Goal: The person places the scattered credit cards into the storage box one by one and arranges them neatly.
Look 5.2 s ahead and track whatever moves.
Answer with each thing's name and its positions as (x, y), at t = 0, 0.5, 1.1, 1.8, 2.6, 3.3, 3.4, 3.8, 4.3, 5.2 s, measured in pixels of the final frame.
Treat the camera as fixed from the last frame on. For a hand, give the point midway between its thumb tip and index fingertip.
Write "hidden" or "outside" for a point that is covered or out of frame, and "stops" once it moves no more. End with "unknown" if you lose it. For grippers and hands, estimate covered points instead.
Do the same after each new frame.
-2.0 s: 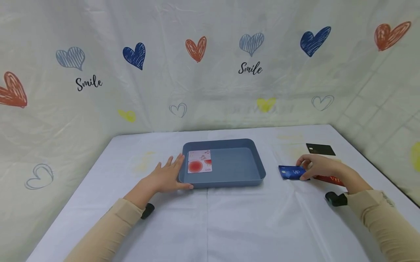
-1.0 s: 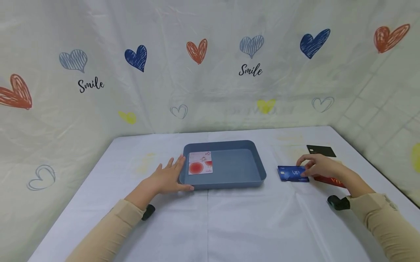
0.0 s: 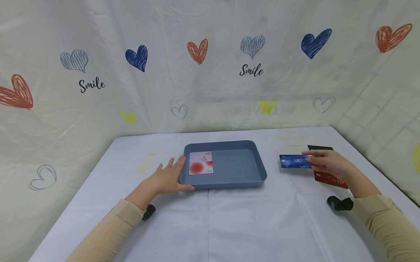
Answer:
blue VIP card: (295, 162) (292, 152) (277, 148) (254, 155) (230, 162) (211, 169) (209, 169) (205, 170) (202, 175) (201, 178)
right hand: (309, 157) (305, 148) (292, 142) (269, 149) (245, 155) (226, 162) (225, 162) (219, 164) (216, 167) (215, 179)

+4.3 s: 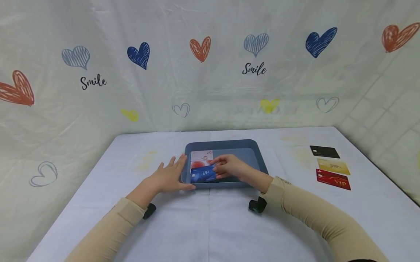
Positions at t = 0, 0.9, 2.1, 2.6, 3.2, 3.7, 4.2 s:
right hand: (218, 167) (216, 178) (217, 180) (218, 172) (237, 156) (261, 152) (290, 143)

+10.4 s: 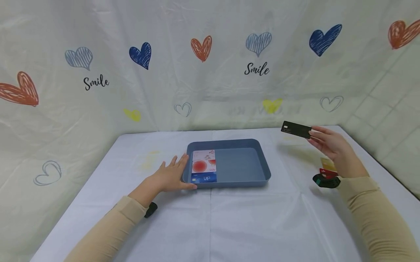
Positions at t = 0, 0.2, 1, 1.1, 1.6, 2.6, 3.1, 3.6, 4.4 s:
black card: (297, 130) (293, 128) (271, 133) (268, 136) (252, 144) (230, 150) (224, 151) (222, 152) (228, 152)
right hand: (316, 129) (311, 128) (291, 132) (287, 133) (270, 141) (246, 145) (239, 146) (237, 146) (242, 147)

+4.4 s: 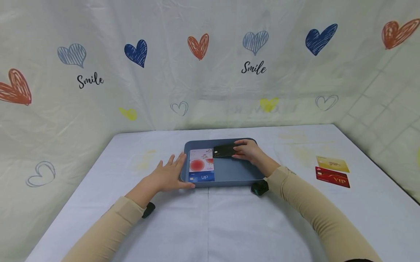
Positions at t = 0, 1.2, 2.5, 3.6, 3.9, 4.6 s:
right hand: (240, 146) (235, 152) (235, 153) (244, 146) (255, 143) (291, 138)

